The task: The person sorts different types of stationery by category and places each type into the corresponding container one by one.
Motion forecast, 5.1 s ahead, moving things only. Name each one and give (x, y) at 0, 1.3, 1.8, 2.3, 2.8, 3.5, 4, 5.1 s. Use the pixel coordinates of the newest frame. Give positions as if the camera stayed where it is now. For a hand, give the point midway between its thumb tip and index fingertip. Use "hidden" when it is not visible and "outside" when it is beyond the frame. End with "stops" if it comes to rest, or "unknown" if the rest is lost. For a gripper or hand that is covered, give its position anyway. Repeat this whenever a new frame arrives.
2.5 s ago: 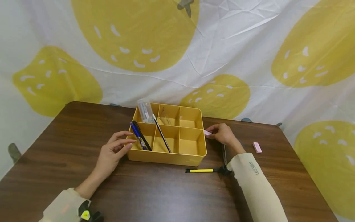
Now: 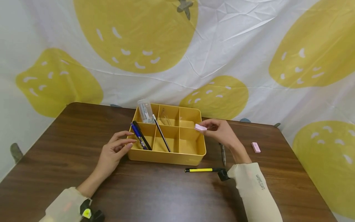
pink eraser: (201, 128) (191, 134) (188, 138) (187, 139) (186, 141) (184, 141) (183, 142) (183, 144)
right hand: (201, 128) (193, 134) (189, 138) (189, 138) (188, 140) (187, 140) stops

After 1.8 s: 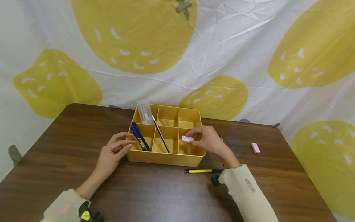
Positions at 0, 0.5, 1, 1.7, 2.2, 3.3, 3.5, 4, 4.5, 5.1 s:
pink eraser: (187, 139) (187, 140) (185, 141) (184, 141) (183, 143) stops
right hand: (189, 138) (188, 139) (187, 141) (186, 140) (186, 141) (184, 141) (187, 140) (190, 141) (196, 152) (198, 166)

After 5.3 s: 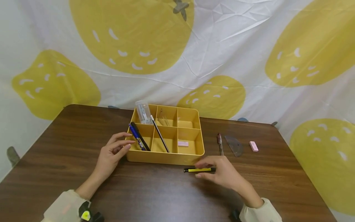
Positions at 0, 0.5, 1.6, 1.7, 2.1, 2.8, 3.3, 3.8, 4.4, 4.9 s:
yellow and black pen: (203, 170) (203, 171) (199, 176) (198, 176) (208, 180) (206, 180) (201, 175) (196, 172) (185, 162) (178, 151)
right hand: (197, 168) (196, 169) (195, 174) (195, 174) (194, 173) (192, 171) (187, 166) (181, 163) (170, 154) (164, 144)

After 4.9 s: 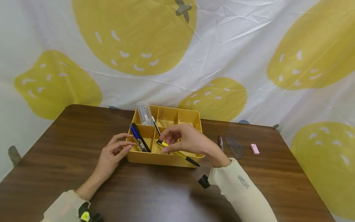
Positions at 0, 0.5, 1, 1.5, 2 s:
yellow and black pen: (178, 153) (169, 142) (161, 136) (156, 131) (150, 127)
right hand: (164, 145) (157, 133) (151, 126) (147, 120) (143, 113)

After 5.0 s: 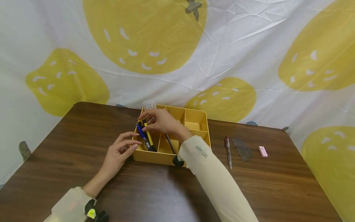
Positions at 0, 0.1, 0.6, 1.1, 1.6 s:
right hand: (146, 124) (146, 123) (147, 120) (149, 120) (160, 120)

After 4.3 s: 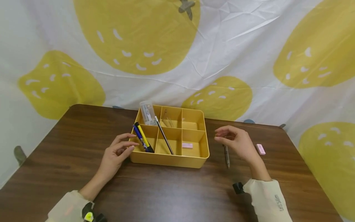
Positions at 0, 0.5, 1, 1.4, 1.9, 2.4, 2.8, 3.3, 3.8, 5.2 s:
clear pen with red cap: (227, 155) (227, 155) (227, 155) (227, 155) (226, 151) (228, 152) (230, 152) (230, 150) (229, 147) (204, 126)
right hand: (216, 134) (220, 134) (224, 134) (224, 137) (222, 140) (222, 141) (223, 142) (223, 139) (223, 136) (200, 119)

